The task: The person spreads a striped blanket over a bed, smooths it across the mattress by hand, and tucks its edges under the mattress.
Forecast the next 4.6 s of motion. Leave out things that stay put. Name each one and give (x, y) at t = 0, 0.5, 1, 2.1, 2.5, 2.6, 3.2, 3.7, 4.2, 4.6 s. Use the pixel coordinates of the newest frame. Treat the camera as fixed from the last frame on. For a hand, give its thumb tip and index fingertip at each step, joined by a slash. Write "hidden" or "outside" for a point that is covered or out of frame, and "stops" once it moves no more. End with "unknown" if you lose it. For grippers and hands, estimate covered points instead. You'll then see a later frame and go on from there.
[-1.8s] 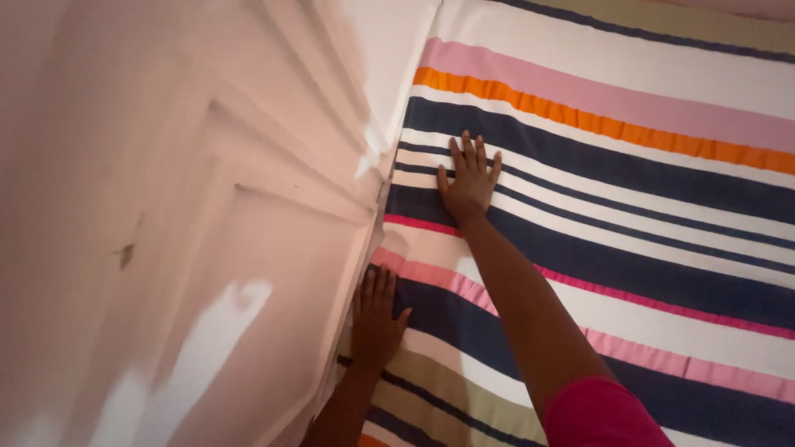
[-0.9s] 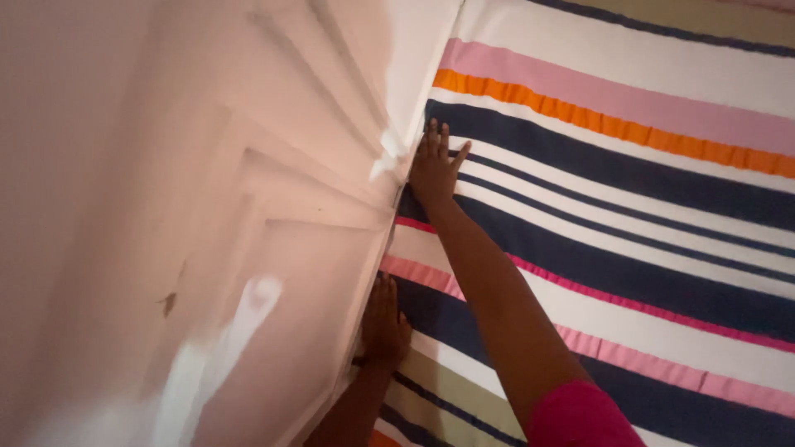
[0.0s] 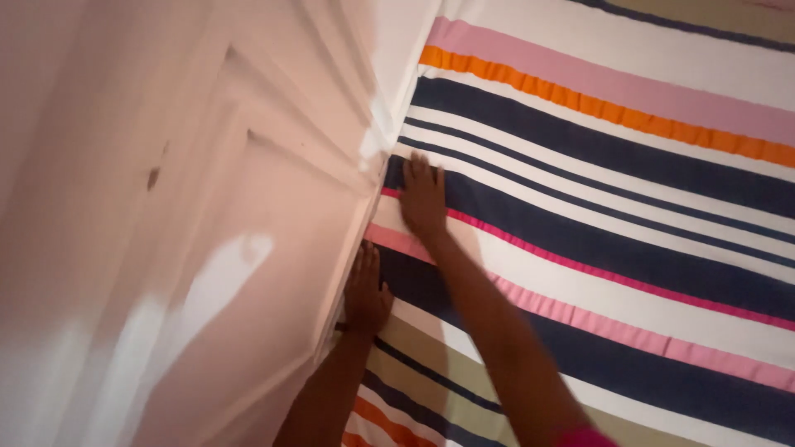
striped blanket: (602, 236) (616, 291) (616, 291) (616, 291) (616, 291) (616, 291) (616, 291) outside outside outside
left hand: (384, 284)/(373, 248) (399, 292)/(387, 260) outside outside outside outside outside outside outside outside
right hand: (399, 191)/(408, 161) (398, 365)/(406, 332) outside outside outside outside outside outside outside outside

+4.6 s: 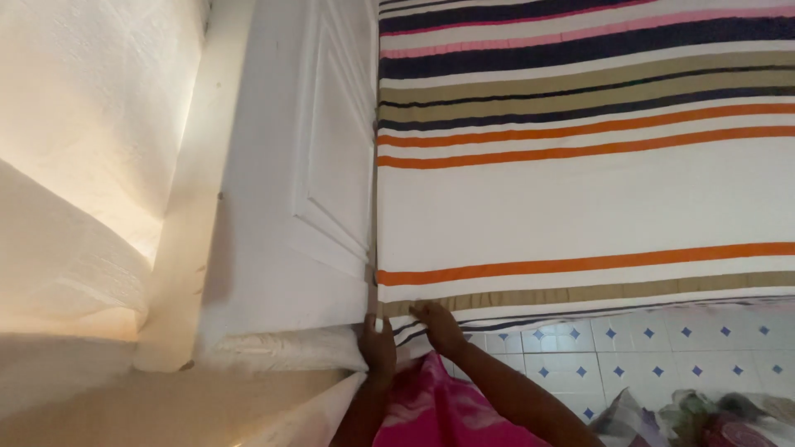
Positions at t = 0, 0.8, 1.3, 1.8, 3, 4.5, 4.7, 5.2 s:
striped blanket: (584, 149) (563, 137) (517, 110) (497, 104) (486, 102) (505, 126) (512, 145) (520, 157)
left hand: (386, 317)/(379, 315) (379, 324)/(371, 322) (397, 229)/(388, 225) (383, 198)/(371, 192) (389, 208)/(373, 200) (386, 251)/(363, 242) (384, 266)/(364, 256) (378, 274)/(363, 259)
right hand: (428, 320)/(414, 310) (415, 290)/(410, 276) (393, 171)/(390, 168) (369, 127)/(382, 117) (377, 127)/(375, 110) (369, 211)/(366, 186) (366, 213)/(363, 190) (404, 263)/(395, 246)

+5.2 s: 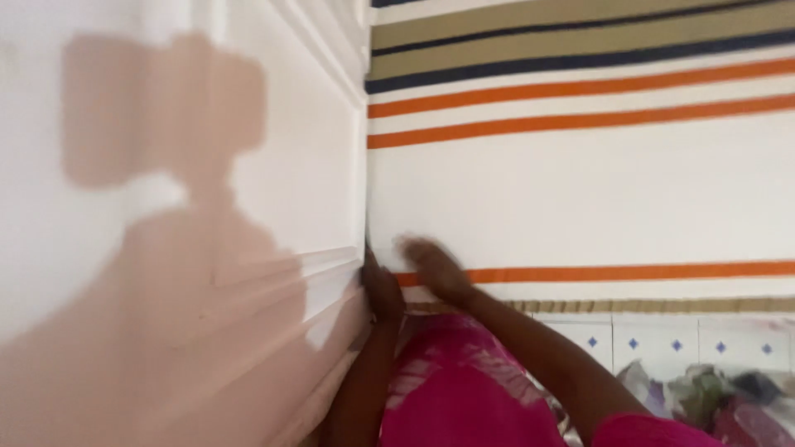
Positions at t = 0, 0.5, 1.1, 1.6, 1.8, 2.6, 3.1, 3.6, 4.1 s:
striped blanket: (584, 143) (587, 74) (587, 74) (587, 74) (587, 74) outside outside stops
left hand: (390, 269)/(373, 251) (452, 259)/(431, 234) (462, 171)/(434, 155) outside outside outside outside outside outside
right hand: (421, 265)/(411, 245) (503, 275)/(520, 245) (517, 162)/(523, 134) outside outside outside outside outside outside

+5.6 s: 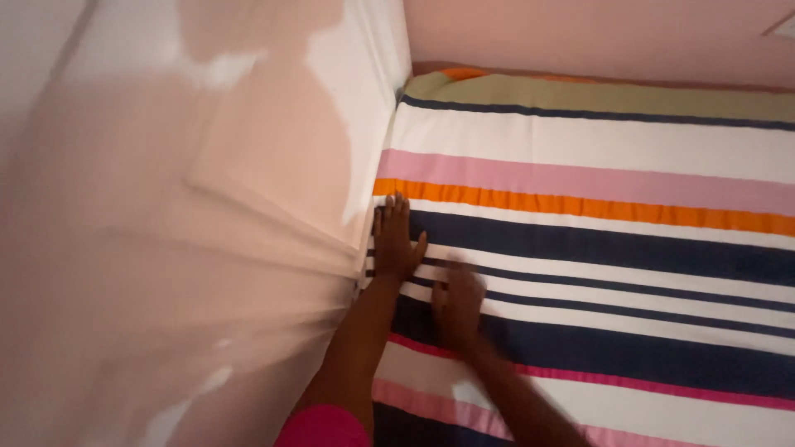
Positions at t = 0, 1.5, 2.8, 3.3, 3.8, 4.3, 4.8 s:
striped blanket: (590, 273) (564, 266) (558, 244) (566, 247) (574, 244) (576, 238) (573, 225)
right hand: (435, 276)/(446, 255) (444, 104)/(449, 101) (394, 92)/(405, 67) (403, 75)/(411, 59) (384, 167)/(384, 137) (380, 173)/(381, 145) (369, 189)/(371, 154)

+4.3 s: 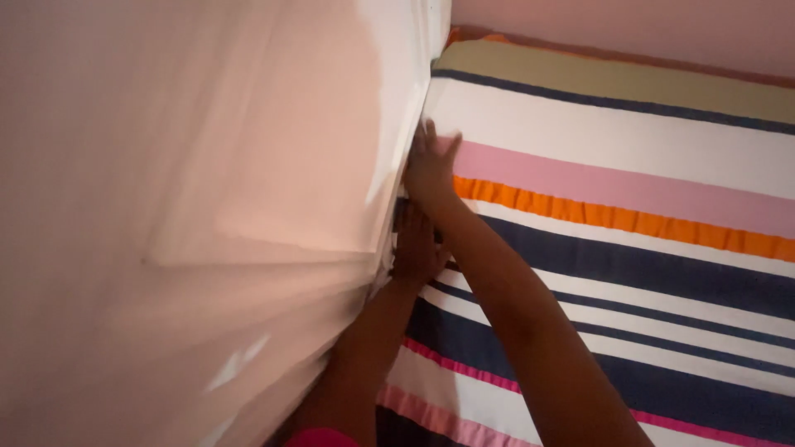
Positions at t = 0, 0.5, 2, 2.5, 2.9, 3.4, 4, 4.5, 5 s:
striped blanket: (602, 255) (602, 245) (624, 315) (595, 389) stops
left hand: (452, 236)/(431, 199) (449, 231)/(433, 196) (429, 264)/(394, 251) (425, 403)/(397, 372) outside outside outside outside outside
right hand: (406, 171)/(410, 139) (392, 188)/(399, 150) (457, 290)/(454, 283) (449, 291)/(450, 281) (405, 351)/(412, 315) outside outside outside outside

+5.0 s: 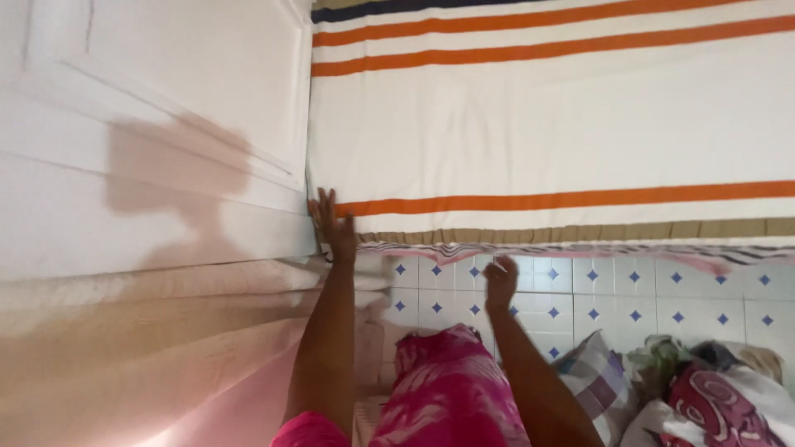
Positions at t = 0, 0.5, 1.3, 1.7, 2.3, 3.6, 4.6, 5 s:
striped blanket: (553, 118) (554, 126) (553, 142) (553, 132) (584, 87) (617, 6) (758, 70) (707, 75)
left hand: (348, 207)/(327, 191) (342, 246)/(341, 243) (336, 277)/(331, 275) (335, 281)/(326, 277) (513, 302)/(526, 306) (662, 230)/(661, 248) (742, 264)/(727, 259) (700, 267)/(694, 272)
right hand: (487, 263)/(489, 248) (525, 261)/(524, 258) (532, 293)/(532, 287) (578, 300)/(566, 281) (564, 310)/(556, 297) (745, 282)/(744, 261) outside outside

